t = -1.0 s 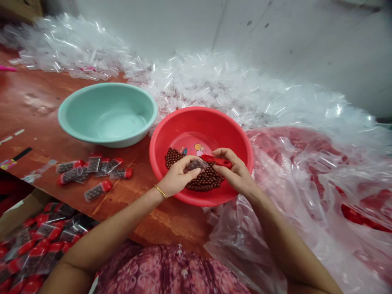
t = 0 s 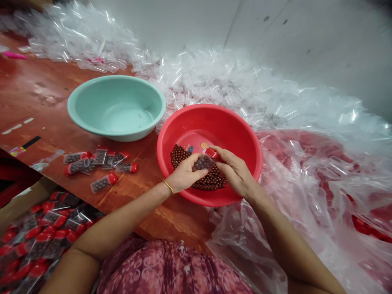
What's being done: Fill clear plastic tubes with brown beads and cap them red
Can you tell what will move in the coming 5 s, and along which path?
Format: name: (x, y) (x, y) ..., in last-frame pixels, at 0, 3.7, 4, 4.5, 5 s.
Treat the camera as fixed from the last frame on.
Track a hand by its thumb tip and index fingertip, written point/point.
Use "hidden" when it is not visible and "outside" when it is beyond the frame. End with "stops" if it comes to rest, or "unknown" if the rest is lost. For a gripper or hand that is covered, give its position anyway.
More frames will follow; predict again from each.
red plastic basin: (209, 154) (187, 194) (195, 184) stops
left hand: (209, 171)/(210, 160) (162, 187)/(158, 190) (176, 129)/(172, 133) unknown
right hand: (217, 161)/(208, 147) (223, 133)/(216, 131) (229, 147)/(228, 131) unknown

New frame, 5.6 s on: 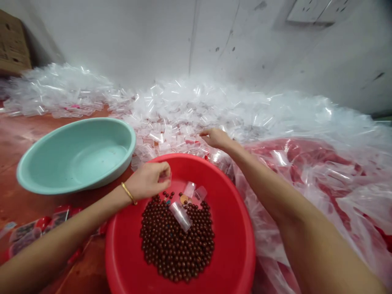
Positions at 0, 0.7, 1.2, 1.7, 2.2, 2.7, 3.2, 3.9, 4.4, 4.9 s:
small red scoop: hidden (198, 134) (203, 153) (219, 141) (205, 162) (181, 192) (196, 201) (198, 197) (199, 187) (190, 194)
clear plastic tube: (165, 176) (159, 203) (161, 207) (160, 205) (155, 209) hidden hidden hidden (178, 204) (176, 203)
left hand: (167, 181)/(165, 183) (152, 207)/(157, 208) (155, 214)/(157, 210) (156, 214)/(157, 208) (153, 219)/(154, 211) (151, 212)/(153, 208) (153, 197)/(154, 194) (189, 240)/(192, 237) (182, 219)/(187, 203) (180, 215)/(185, 206)
right hand: (202, 137)/(198, 138) (206, 136)/(204, 135) (199, 156)/(203, 159) (218, 147)/(221, 151) (201, 170)/(203, 169) (185, 196)/(186, 187) (202, 204)/(197, 194) (202, 202)/(196, 192) (205, 191)/(202, 192) (183, 210)/(184, 196)

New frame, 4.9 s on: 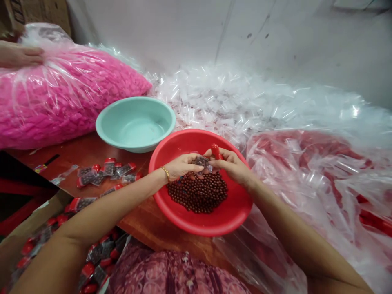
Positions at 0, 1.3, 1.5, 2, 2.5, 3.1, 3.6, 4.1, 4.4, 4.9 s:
small red scoop: (216, 152) (214, 160) hidden hidden hidden hidden hidden hidden hidden hidden
clear plastic tube: (202, 162) (195, 162) (192, 162) (195, 160) (194, 160) (201, 171) (203, 173) (103, 180) hidden hidden
red tube cap: hidden hidden hidden (204, 154) (198, 157) (207, 170) (208, 172) (111, 181) hidden hidden
clear plastic tube: (194, 169) (194, 169) (194, 169) (194, 169) (194, 169) (194, 169) (194, 169) (194, 169) (194, 169) (185, 172)
left hand: (204, 169)/(207, 165) (206, 163)/(203, 163) (206, 155)/(205, 161) (206, 170)/(202, 160) (199, 169)/(195, 166) (202, 179)/(201, 175) (204, 179)/(203, 175) (113, 183)/(109, 180) (167, 168)/(169, 159) (183, 170)/(179, 172)
right hand: (209, 163)/(208, 157) (206, 160)/(207, 157) (207, 160)/(204, 157) (206, 159)/(200, 149) (201, 167)/(192, 151) (214, 137)/(195, 139) (209, 136)/(189, 139) (211, 172)/(209, 164) (205, 166)/(205, 168) (205, 164)/(201, 156)

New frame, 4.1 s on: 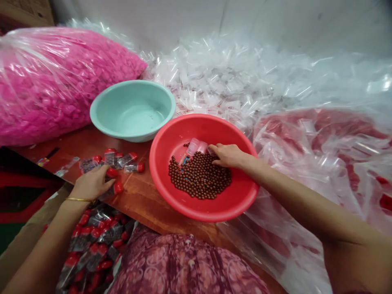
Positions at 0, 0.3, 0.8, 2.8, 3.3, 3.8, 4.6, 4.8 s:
clear plastic tube: (190, 150) (190, 150) (183, 160) (213, 159) (206, 142) (208, 136) (203, 140) (201, 143)
left hand: (114, 174)/(110, 172) (167, 157)/(168, 147) (185, 158)/(180, 160) (216, 162)/(219, 157) (210, 154)/(213, 141) (207, 147)/(213, 134) (210, 146)/(210, 140) (209, 151)/(206, 145)
right hand: (213, 159)/(211, 150) (207, 153)/(207, 154) (207, 151)/(203, 143) unknown

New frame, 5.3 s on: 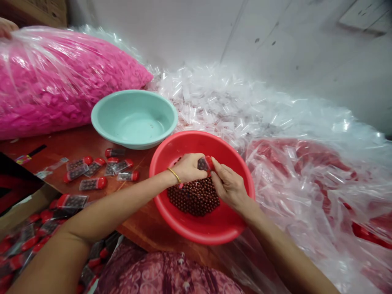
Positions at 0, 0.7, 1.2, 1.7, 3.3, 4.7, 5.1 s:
clear plastic tube: (203, 164) (213, 190) (164, 183) (118, 169) hidden hidden hidden
red tube cap: (209, 163) (219, 188) (173, 177) (131, 164) hidden hidden hidden
clear plastic tube: hidden hidden hidden hidden (180, 165) (213, 161) (212, 163)
left hand: (205, 173)/(205, 169) (214, 198)/(211, 187) (171, 187)/(168, 179) (125, 173)/(124, 167) (174, 174)/(174, 175) (216, 169)/(218, 159) (215, 168)/(217, 163)
right hand: (213, 173)/(208, 156) (217, 156)/(201, 147) unknown

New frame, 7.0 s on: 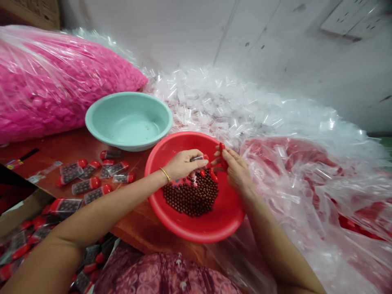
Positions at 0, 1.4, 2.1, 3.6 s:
clear plastic tube: (198, 160) (125, 154) hidden hidden
red tube cap: (206, 158) (132, 151) hidden hidden
clear plastic tube: (181, 158) (181, 158) (185, 161) (199, 170)
left hand: (207, 160)/(204, 162) (138, 160)/(134, 157) (182, 161)/(181, 158) (206, 180)/(207, 172)
right hand: (218, 150)/(212, 147) (188, 171)/(187, 171) (215, 169)/(214, 166) (222, 160)/(224, 166)

